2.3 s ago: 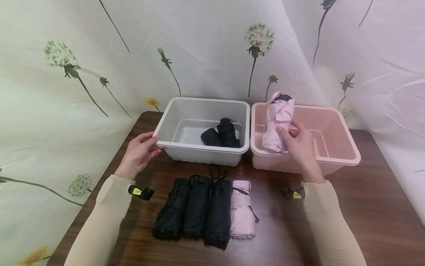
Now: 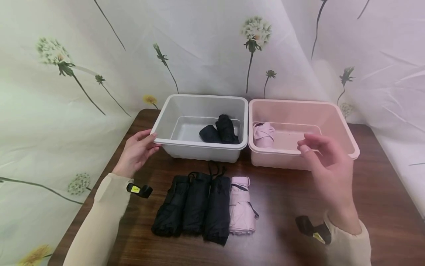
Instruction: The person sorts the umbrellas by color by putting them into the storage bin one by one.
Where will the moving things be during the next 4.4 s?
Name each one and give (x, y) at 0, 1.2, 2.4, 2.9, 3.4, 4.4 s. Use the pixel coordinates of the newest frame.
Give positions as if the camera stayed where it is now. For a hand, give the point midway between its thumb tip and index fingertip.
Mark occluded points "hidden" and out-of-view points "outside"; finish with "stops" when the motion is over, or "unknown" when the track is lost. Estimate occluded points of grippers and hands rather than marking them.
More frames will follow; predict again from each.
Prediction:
pink folded umbrella: (241, 205) (241, 205) (240, 207) (243, 207) (252, 204) (251, 204)
right hand: (293, 142) (234, 200) (233, 204) (238, 206) (249, 206) (246, 205)

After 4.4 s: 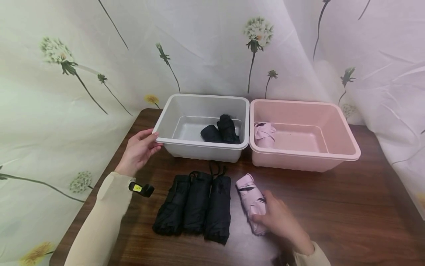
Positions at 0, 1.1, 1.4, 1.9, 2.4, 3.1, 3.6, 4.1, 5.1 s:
pink folded umbrella: (252, 204) (251, 198) (253, 194) (258, 189) (266, 183) (283, 171) (296, 160) (310, 146) (315, 131)
right hand: (247, 205) (243, 199) (245, 195) (249, 189) (258, 184) (275, 173) (289, 161) (303, 147) (308, 133)

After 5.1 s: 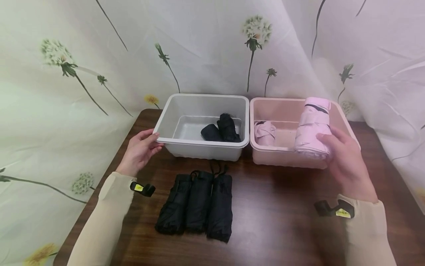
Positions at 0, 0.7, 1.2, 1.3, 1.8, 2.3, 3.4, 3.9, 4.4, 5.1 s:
pink folded umbrella: (314, 128) (312, 122) (309, 120) (308, 121) (304, 123) (301, 126) (282, 138) stops
right hand: (308, 130) (309, 124) (306, 120) (305, 120) (303, 121) (303, 121) (302, 127) (253, 155) (209, 193) (207, 201)

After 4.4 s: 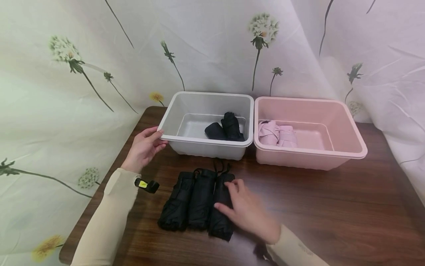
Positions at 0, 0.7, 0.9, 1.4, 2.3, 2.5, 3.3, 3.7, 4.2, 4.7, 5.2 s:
black folded umbrella: (222, 205) (224, 204) (230, 201) (239, 195) (238, 196) (239, 195) (235, 179) (245, 162) (257, 140) (255, 127) (248, 115)
right hand: (212, 191) (210, 199) (216, 197) (226, 193) (225, 193) (226, 193) (226, 182) (237, 163) (250, 143) (249, 129) (241, 118)

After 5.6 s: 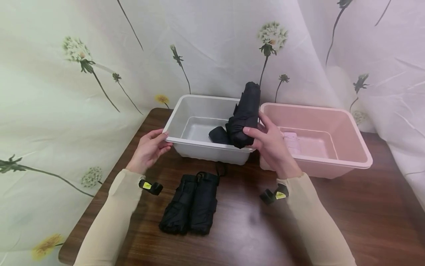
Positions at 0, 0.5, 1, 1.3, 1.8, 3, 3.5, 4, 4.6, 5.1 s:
black folded umbrella: (244, 115) (237, 113) (233, 114) (231, 114) (223, 115) (195, 131) stops
black folded umbrella: (204, 204) (204, 204) (204, 204) (204, 204) (204, 204) (204, 204) (204, 204) (204, 203) (204, 203) (211, 199)
right hand: (241, 118) (231, 115) (225, 117) (223, 118) (216, 119) (220, 126) (212, 154) (197, 183) (188, 194) (196, 197)

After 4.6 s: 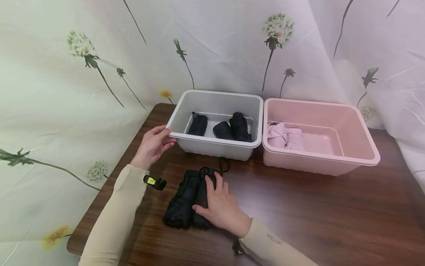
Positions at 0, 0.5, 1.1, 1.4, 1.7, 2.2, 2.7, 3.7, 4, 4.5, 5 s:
black folded umbrella: (207, 199) (214, 195) (226, 191) (230, 190) (232, 190) (232, 191) (231, 191) (233, 186) (235, 182) (237, 178) (243, 171)
right hand: (191, 190) (199, 192) (212, 191) (218, 194) (222, 196) (222, 194) (226, 193) (227, 187) (228, 184) (231, 181) (234, 174)

